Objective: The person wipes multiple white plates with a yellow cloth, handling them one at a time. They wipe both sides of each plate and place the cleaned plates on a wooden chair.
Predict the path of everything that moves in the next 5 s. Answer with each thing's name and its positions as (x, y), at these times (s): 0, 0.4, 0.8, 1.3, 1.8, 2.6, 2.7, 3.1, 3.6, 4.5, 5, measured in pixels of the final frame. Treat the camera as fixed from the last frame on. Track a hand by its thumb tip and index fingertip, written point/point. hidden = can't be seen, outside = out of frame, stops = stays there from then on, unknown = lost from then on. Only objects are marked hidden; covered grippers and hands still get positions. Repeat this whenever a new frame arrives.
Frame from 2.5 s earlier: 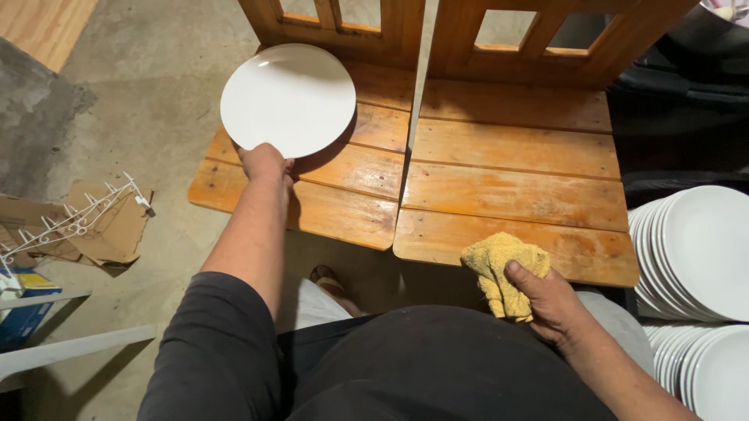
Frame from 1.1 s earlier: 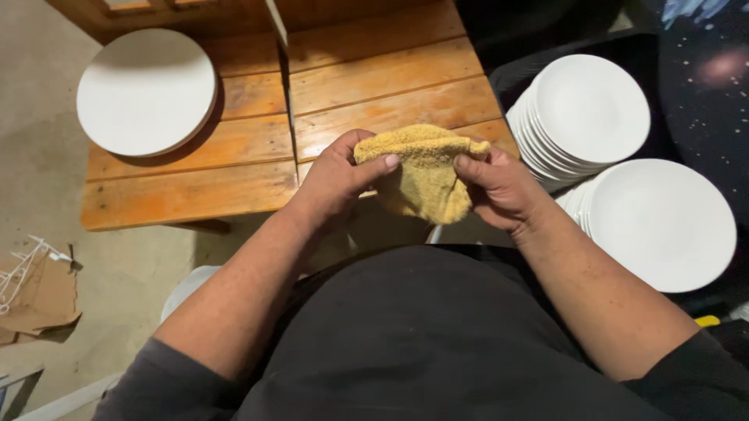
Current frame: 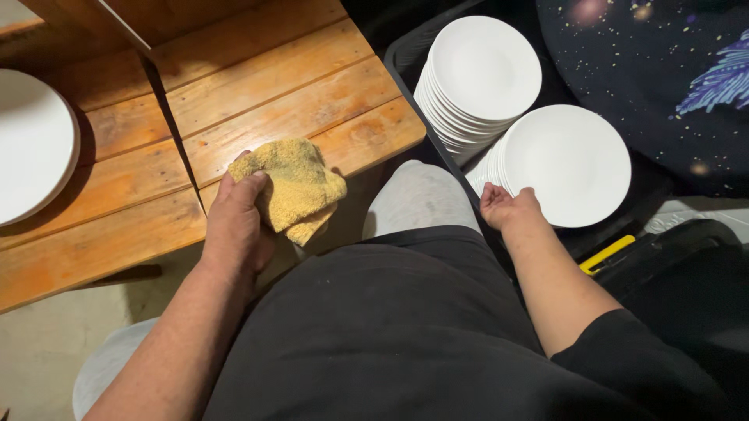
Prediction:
yellow cloth: (293, 187) (287, 190) (304, 197) hidden hidden (282, 141) (233, 194) (236, 129) (195, 249) (119, 192) (241, 85)
white plate: (568, 165) (568, 167) (548, 71) (250, 98) (274, 122) (269, 156) (265, 155) (302, 161) (276, 155) (246, 154) (255, 160)
left hand: (260, 175)/(259, 157) (262, 180)/(247, 154) (277, 180)/(276, 155) (179, 187)/(227, 153) (167, 210)/(222, 175) (170, 219)/(232, 182) (146, 220)/(231, 176) (164, 245)/(260, 197) (129, 245)/(223, 181) (66, 303)/(170, 165) (105, 284)/(179, 183)
right hand: (535, 187)/(497, 189) (537, 185)/(508, 179) (513, 140)/(491, 137) (321, 177)/(303, 162) (307, 205)/(289, 184) (328, 190)/(307, 147) (284, 265)/(257, 181) (255, 184)/(214, 123) (233, 279)/(167, 244) (155, 249)/(127, 151) (278, 121)/(236, 49)

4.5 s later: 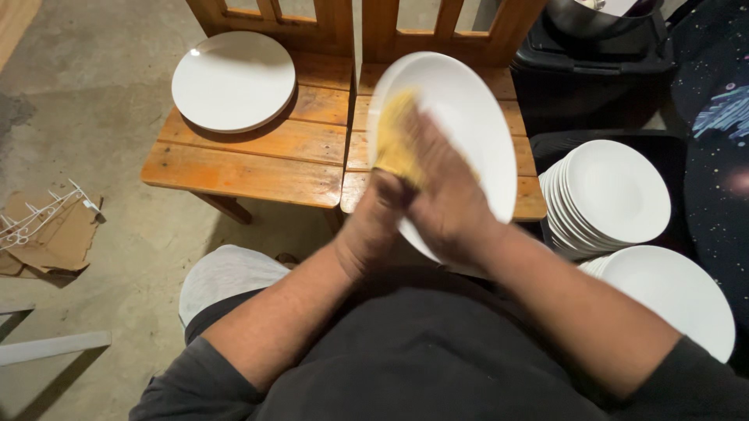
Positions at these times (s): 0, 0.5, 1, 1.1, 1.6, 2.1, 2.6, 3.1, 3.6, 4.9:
yellow cloth: (400, 138) (481, 110) (420, 200) (448, 191) (604, 140) (480, 144) (443, 173) (470, 212) (490, 243) (435, 201)
white plate: (442, 157) (447, 164) (434, 152) (431, 129) (468, 142) (459, 147) (457, 163) (507, 111) (455, 145) (254, 93)
left hand: (381, 183)/(426, 137) (394, 185)/(422, 151) (393, 172)/(404, 139) (407, 179)/(404, 119) (374, 145)/(415, 132) (427, 180)/(451, 164) (432, 192)/(449, 163) (440, 234)/(479, 179) (395, 207)/(419, 181) (236, 134)/(238, 131)
right hand: (399, 184)/(418, 116) (489, 144)/(494, 86) (424, 247)/(424, 181) (448, 228)/(457, 167) (591, 139)/(566, 122) (468, 178)/(481, 130) (437, 224)/(430, 159) (466, 156)/(460, 138) (508, 167)/(475, 154) (435, 184)/(424, 186)

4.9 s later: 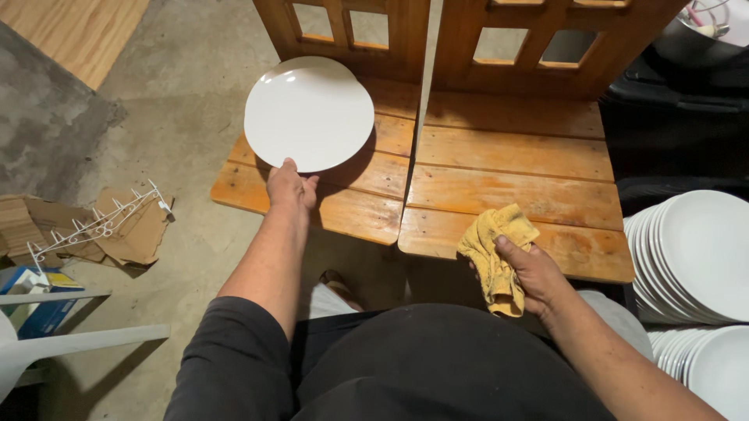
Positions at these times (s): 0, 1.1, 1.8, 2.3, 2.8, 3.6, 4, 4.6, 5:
yellow cloth: (496, 255) (489, 251) (509, 247) (523, 235) (510, 227) (557, 256) (555, 290) (551, 340) (583, 255)
white plate: (309, 118) (301, 103) (285, 103) stops
white plate: (721, 377) (721, 377) (721, 377) (721, 377) (733, 390) (661, 178) (519, 183) (497, 196) (506, 213)
left hand: (287, 161)/(289, 156) (287, 150)/(270, 141) (499, 236)/(496, 227) (510, 220)/(504, 222) (509, 231)/(504, 219) (542, 196)/(561, 212) (487, 246)/(519, 236) (457, 250)/(483, 250) (468, 254)/(504, 244)
right hand: (498, 238)/(484, 235) (494, 236)/(478, 232) (530, 229)/(505, 224) (703, 361)/(635, 335) (680, 381)/(655, 356) (718, 296)/(665, 278) (546, 311)/(578, 253) (567, 296)/(573, 262) (572, 290)/(592, 250)

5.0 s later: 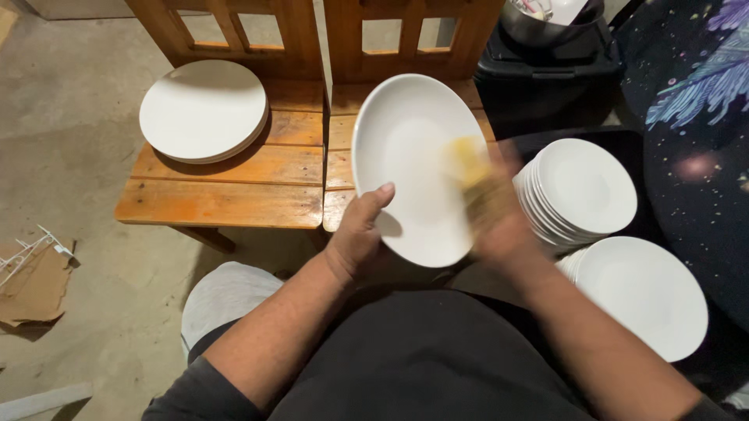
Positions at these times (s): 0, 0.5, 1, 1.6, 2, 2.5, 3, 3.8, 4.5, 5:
yellow cloth: (474, 178) (459, 117) (413, 116) (468, 112) (402, 192) (571, 145) (451, 184) (401, 177) (430, 260) (475, 249)
white plate: (419, 170) (418, 180) (440, 187) (432, 175) (412, 161) (448, 160) (428, 157) (435, 170) (470, 160) (419, 158)
left hand: (383, 191)/(414, 183) (360, 192)/(409, 180) (378, 194)/(426, 173) (385, 201)/(415, 161) (366, 197)/(406, 154) (337, 169)/(382, 160) (403, 186)/(424, 178) (433, 232)/(433, 192) (429, 249)/(465, 216) (373, 227)/(369, 173)
right hand: (471, 208)/(480, 174) (451, 161)/(461, 107) (410, 157)/(415, 99) (437, 138)/(466, 88) (386, 248)/(411, 179) (561, 149)/(504, 132) (428, 222)/(438, 169) (411, 221)/(407, 162) (457, 178)/(435, 163) (466, 190)/(457, 186)

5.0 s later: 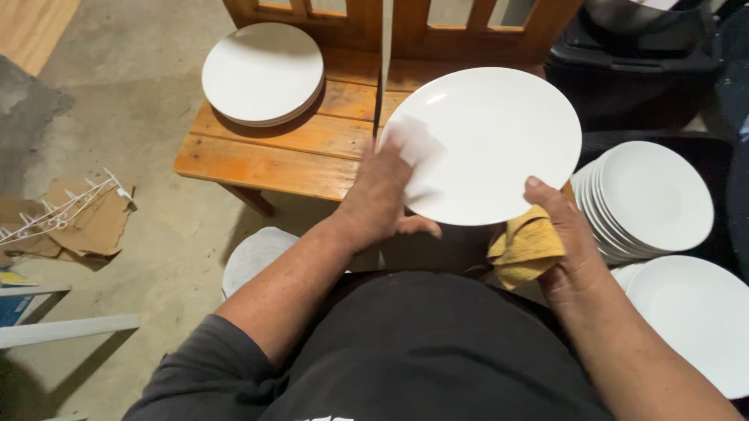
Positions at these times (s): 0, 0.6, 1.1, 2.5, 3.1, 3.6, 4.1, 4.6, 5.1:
yellow cloth: (527, 248) (488, 207) (473, 212) (469, 206) (492, 195) (474, 178) (465, 187) (476, 188) (513, 178)
white plate: (480, 145) (374, 101) (270, 83) (267, 73) (253, 67) stops
white plate: (657, 196) (657, 196) (657, 196) (657, 196) (657, 196) (644, 179) (635, 187) (644, 148) (489, 112)
left hand: (420, 212)/(424, 155) (324, 141)/(331, 136) (253, 119)/(255, 118) (251, 114)/(235, 114) (485, 181)/(480, 172) (468, 157)/(465, 156) (448, 167)/(447, 147) (467, 155)/(474, 160) (424, 154)/(455, 137)
right hand: (527, 184)/(514, 180) (498, 180)/(479, 188) (477, 189)/(460, 197) (473, 186)/(456, 188) (514, 174)/(497, 169) (635, 216)/(605, 223) (622, 223)/(596, 225) (648, 202)/(629, 202) (592, 148)/(531, 135)

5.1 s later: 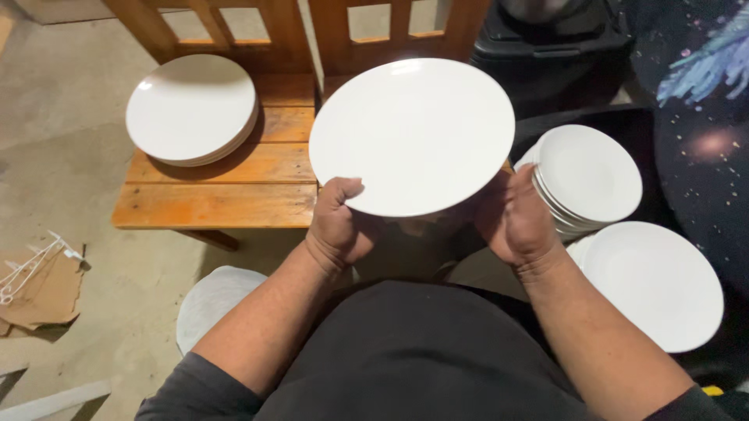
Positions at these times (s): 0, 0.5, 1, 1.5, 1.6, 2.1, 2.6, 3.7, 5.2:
yellow cloth: (459, 188) (498, 172) (548, 150) (444, 151) (445, 158) (438, 179) (424, 120) (443, 142) (430, 176)
white plate: (412, 137) (432, 175) (403, 178) (409, 199) (393, 193) (385, 175) (403, 205) (386, 193) (405, 180)
left hand: (362, 182)/(394, 159) (369, 208)/(401, 201) (371, 216)/(403, 198) (360, 202)/(412, 196) (345, 197)/(402, 187) (331, 191)/(392, 176) (344, 206)/(412, 194) (363, 220)/(387, 180) (397, 216)/(419, 200)
right hand: (517, 156)/(464, 148) (476, 160)/(431, 143) (534, 189)/(556, 154) (435, 184)/(451, 124) (435, 193)/(448, 134) (433, 213)/(441, 157) (422, 149)/(426, 93) (435, 168)/(447, 118) (413, 206)/(414, 149)

